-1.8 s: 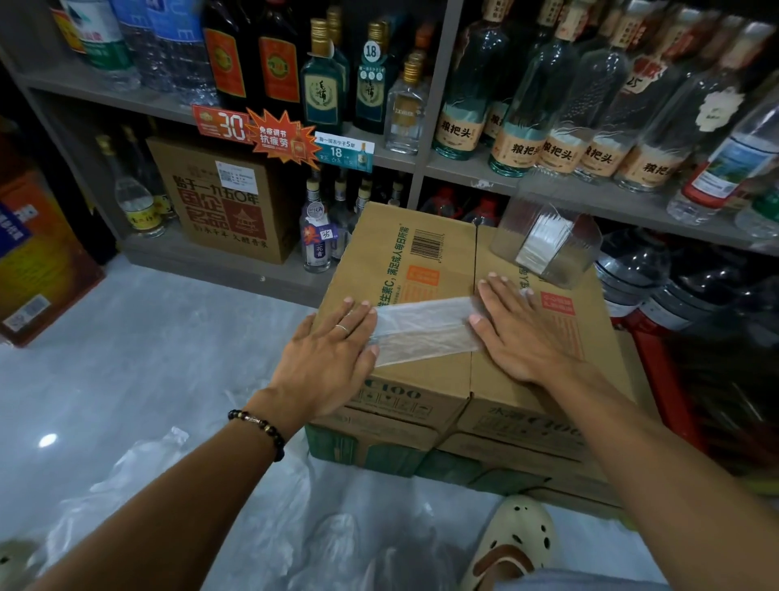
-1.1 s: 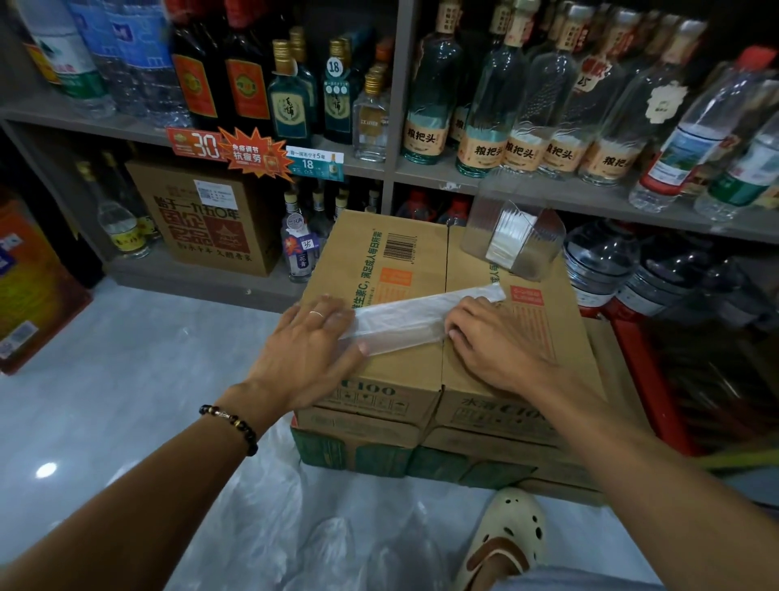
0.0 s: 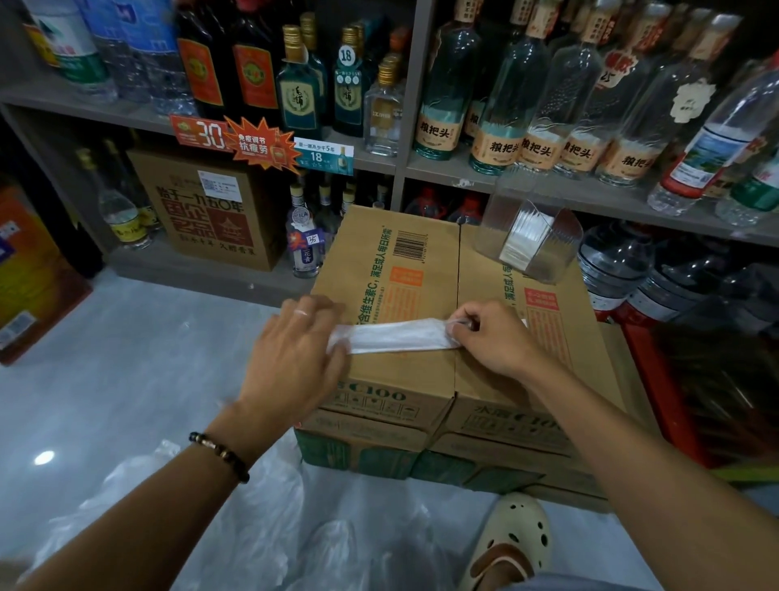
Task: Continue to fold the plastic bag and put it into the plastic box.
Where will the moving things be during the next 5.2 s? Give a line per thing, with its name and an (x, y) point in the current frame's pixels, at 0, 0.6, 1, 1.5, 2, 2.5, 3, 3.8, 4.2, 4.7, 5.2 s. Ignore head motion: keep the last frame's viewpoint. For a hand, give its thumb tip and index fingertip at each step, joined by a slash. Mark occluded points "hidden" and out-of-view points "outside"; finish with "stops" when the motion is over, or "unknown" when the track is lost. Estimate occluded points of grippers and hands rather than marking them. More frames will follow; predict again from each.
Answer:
translucent white plastic bag: (408, 335) (402, 336) (421, 336) (412, 341) (408, 342) (435, 329) (415, 344) (419, 347) (406, 344) (424, 351) (408, 358)
left hand: (344, 337)/(338, 307) (357, 365)/(340, 330) (352, 366)/(338, 334) (326, 396)/(335, 355) (342, 373)/(336, 372) (402, 411)/(408, 331) (380, 398)/(375, 343) (407, 367)/(393, 318) (455, 386)/(440, 327) (415, 375)/(400, 320) (399, 403)/(387, 364)
right hand: (451, 325)/(445, 334) (409, 324)/(411, 316) (385, 371)/(393, 319) (442, 353)/(465, 299) (378, 364)/(371, 363) (438, 349)/(429, 353) (423, 335)/(434, 357) (441, 350)/(443, 311) (433, 406)/(452, 340) (436, 402)/(453, 336) (454, 412)/(448, 391)

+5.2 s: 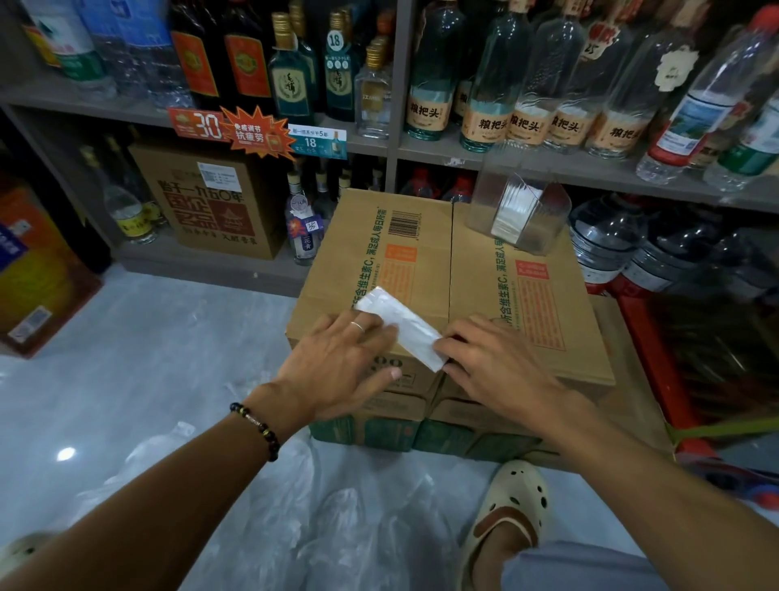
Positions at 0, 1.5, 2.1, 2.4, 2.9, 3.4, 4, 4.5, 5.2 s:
translucent white plastic bag: (403, 327) (385, 333) (378, 331) (359, 337) (336, 346) (472, 266) (573, 190) (555, 171) (600, 146)
clear plastic box: (519, 210) (519, 210) (519, 210) (519, 210) (519, 210) (519, 210) (522, 206) (536, 170) (589, 133)
left hand: (394, 366)/(383, 334) (385, 364)/(378, 323) (358, 379)/(357, 335) (310, 374)/(304, 381) (319, 345)/(315, 363) (437, 271)/(423, 268) (504, 199)/(494, 184) (501, 179)/(495, 160) (557, 142)/(558, 109)
right hand: (447, 375)/(442, 356) (377, 368)/(389, 304) (380, 374)/(388, 301) (368, 382)/(375, 304) (350, 355)/(360, 289) (486, 267)/(483, 265) (589, 190)/(583, 199) (580, 154)/(593, 179) (579, 204)/(577, 181)

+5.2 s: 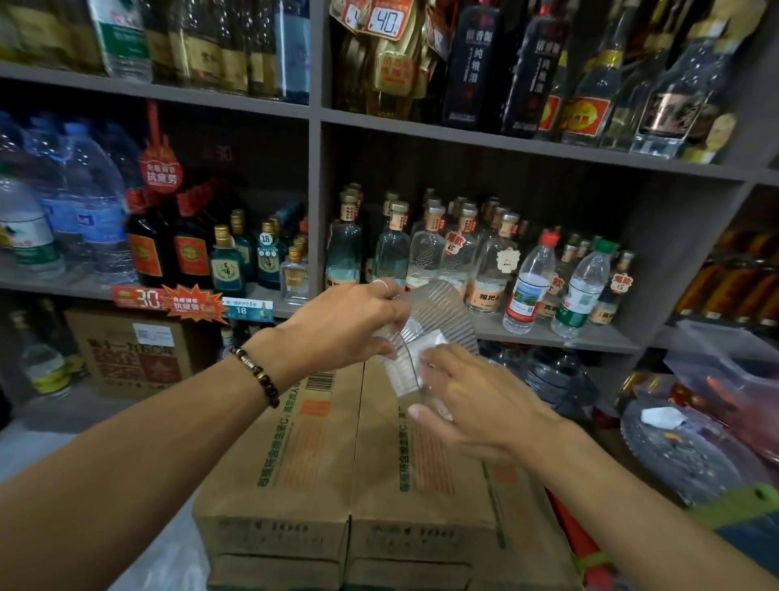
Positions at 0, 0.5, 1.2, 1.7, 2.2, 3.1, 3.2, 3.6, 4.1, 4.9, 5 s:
translucent white plastic bag: (426, 351) (419, 368) (407, 353) hidden hidden hidden hidden hidden hidden hidden hidden
clear plastic box: (426, 335) (421, 350) (404, 358) stops
translucent white plastic bag: hidden hidden hidden hidden hidden outside outside outside outside (183, 582) (201, 558)
left hand: (396, 351)/(393, 331) (399, 357)/(401, 338) (391, 353)/(381, 337) (329, 426)/(320, 416) outside outside outside outside outside (187, 510)/(175, 512) (189, 483)/(180, 501)
right hand: (407, 400)/(420, 370) (406, 401)/(429, 392) (406, 377)/(412, 358) (349, 408)/(356, 390) (166, 586)/(181, 564) outside outside outside (171, 535)/(215, 502) (178, 488)/(186, 472) (186, 476)/(210, 445)

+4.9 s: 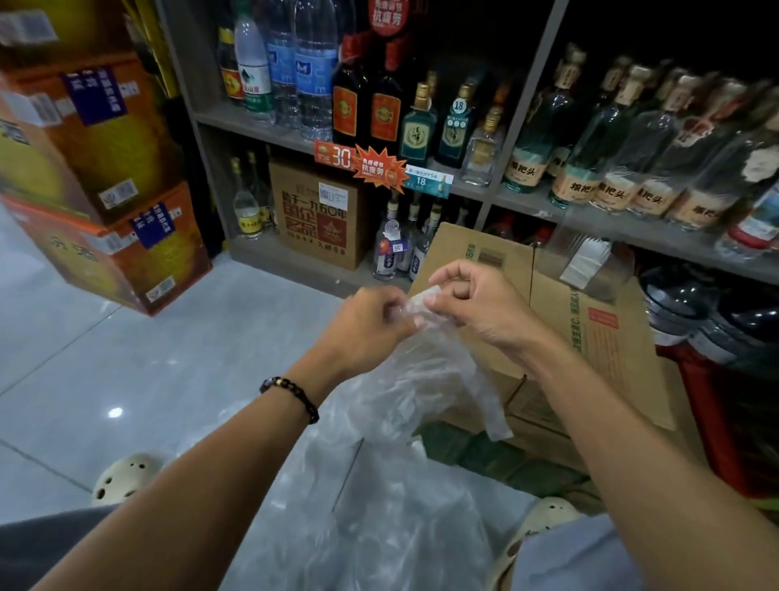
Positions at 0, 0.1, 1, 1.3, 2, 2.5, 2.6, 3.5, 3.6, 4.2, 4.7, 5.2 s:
translucent white plastic bag: (420, 366) (435, 353) (482, 317) (499, 324) (515, 308) (509, 309) (509, 309) (503, 332) (502, 332) (489, 330) (523, 323) (519, 327)
left hand: (424, 316)/(410, 317) (426, 296)/(416, 309) (432, 253)/(418, 262) (481, 329)/(462, 300) (451, 329)/(464, 310) (469, 360)/(476, 335) (464, 357)/(477, 334) (452, 383)/(463, 326) (447, 385)/(462, 331) (445, 352)/(433, 335) (472, 329)/(471, 305) (472, 331)/(471, 307)
right hand: (422, 296)/(428, 286) (439, 284)/(447, 270) (539, 276)/(539, 282) (545, 272)/(545, 272) (598, 326)/(593, 335) (510, 366)/(507, 327) (534, 356)/(532, 325) (525, 349)/(524, 358) (522, 323)/(516, 332) (497, 315)/(495, 319) (478, 321)/(470, 307) (587, 326)/(583, 328)

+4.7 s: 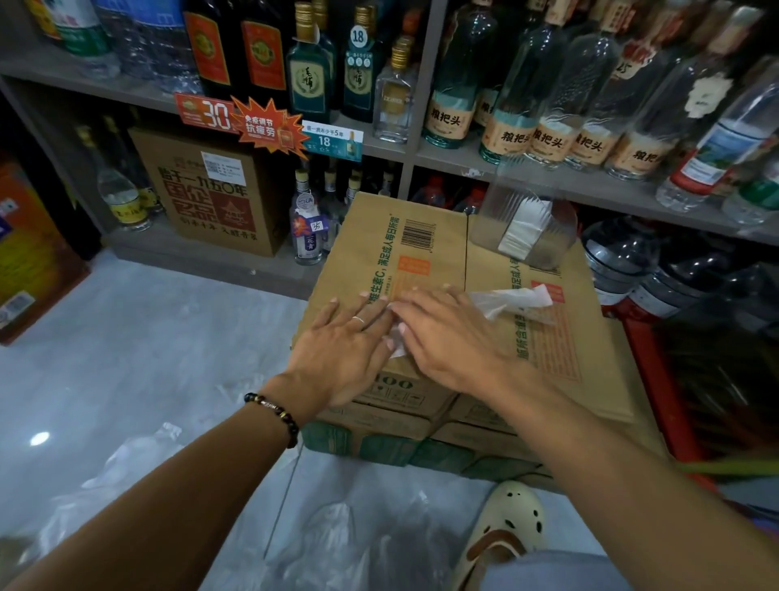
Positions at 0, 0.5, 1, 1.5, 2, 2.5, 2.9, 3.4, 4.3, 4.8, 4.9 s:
translucent white plastic bag: (456, 317) (453, 321) (449, 320) (457, 314) (445, 316) (449, 324) (451, 321) (441, 325) (454, 326) stops
left hand: (393, 335)/(394, 299) (392, 338)/(394, 301) (394, 338)/(394, 301) (392, 338)/(395, 299) (390, 338)/(393, 296) (391, 338)/(395, 305) (417, 351)/(398, 324) (380, 317)/(387, 313) (391, 337)/(387, 303) stops
right hand: (400, 321)/(392, 302) (531, 310)/(526, 312) (484, 298)/(481, 295) (506, 301)/(502, 308) (431, 348)/(428, 306) (488, 350)/(478, 337) (484, 328)/(488, 336) (481, 336)/(477, 329) (417, 316)/(420, 284) (471, 356)/(478, 311) (485, 356)/(494, 310)

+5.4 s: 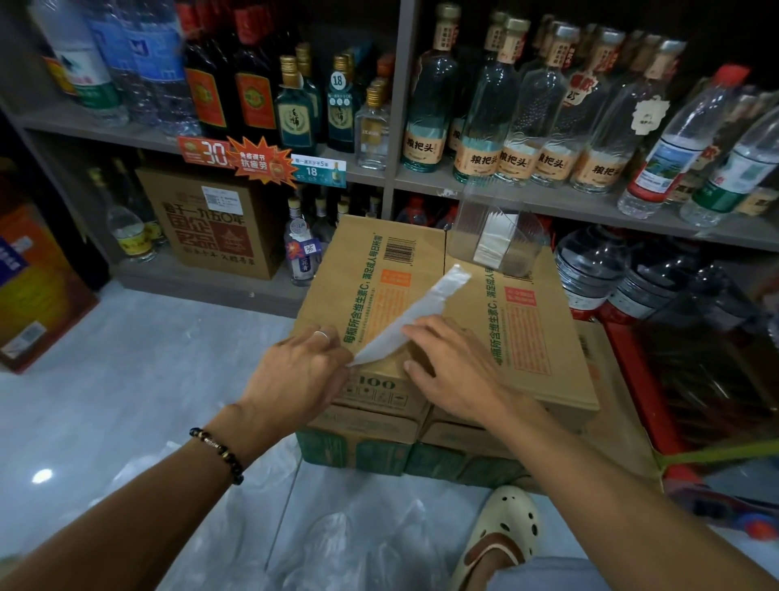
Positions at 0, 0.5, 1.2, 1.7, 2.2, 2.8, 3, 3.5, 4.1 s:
translucent white plastic bag: (408, 320) (404, 327) (404, 336) (404, 341) (408, 339) (387, 337) (398, 338) (403, 342) (371, 345)
left hand: (344, 376)/(339, 372) (366, 394)/(374, 311) (362, 389)/(359, 332) (384, 382)/(382, 310) (382, 374)/(372, 325) (457, 380)/(444, 325) (442, 374)/(423, 324) (391, 368)/(376, 316) (356, 401)/(356, 355)
right hand: (404, 356)/(399, 325) (408, 348)/(405, 360) (418, 331)/(422, 344) (409, 334)/(413, 347) (429, 318)/(429, 300) (420, 390)/(433, 323) (421, 395)/(437, 325) (422, 394)/(434, 325) (401, 375)/(402, 375)

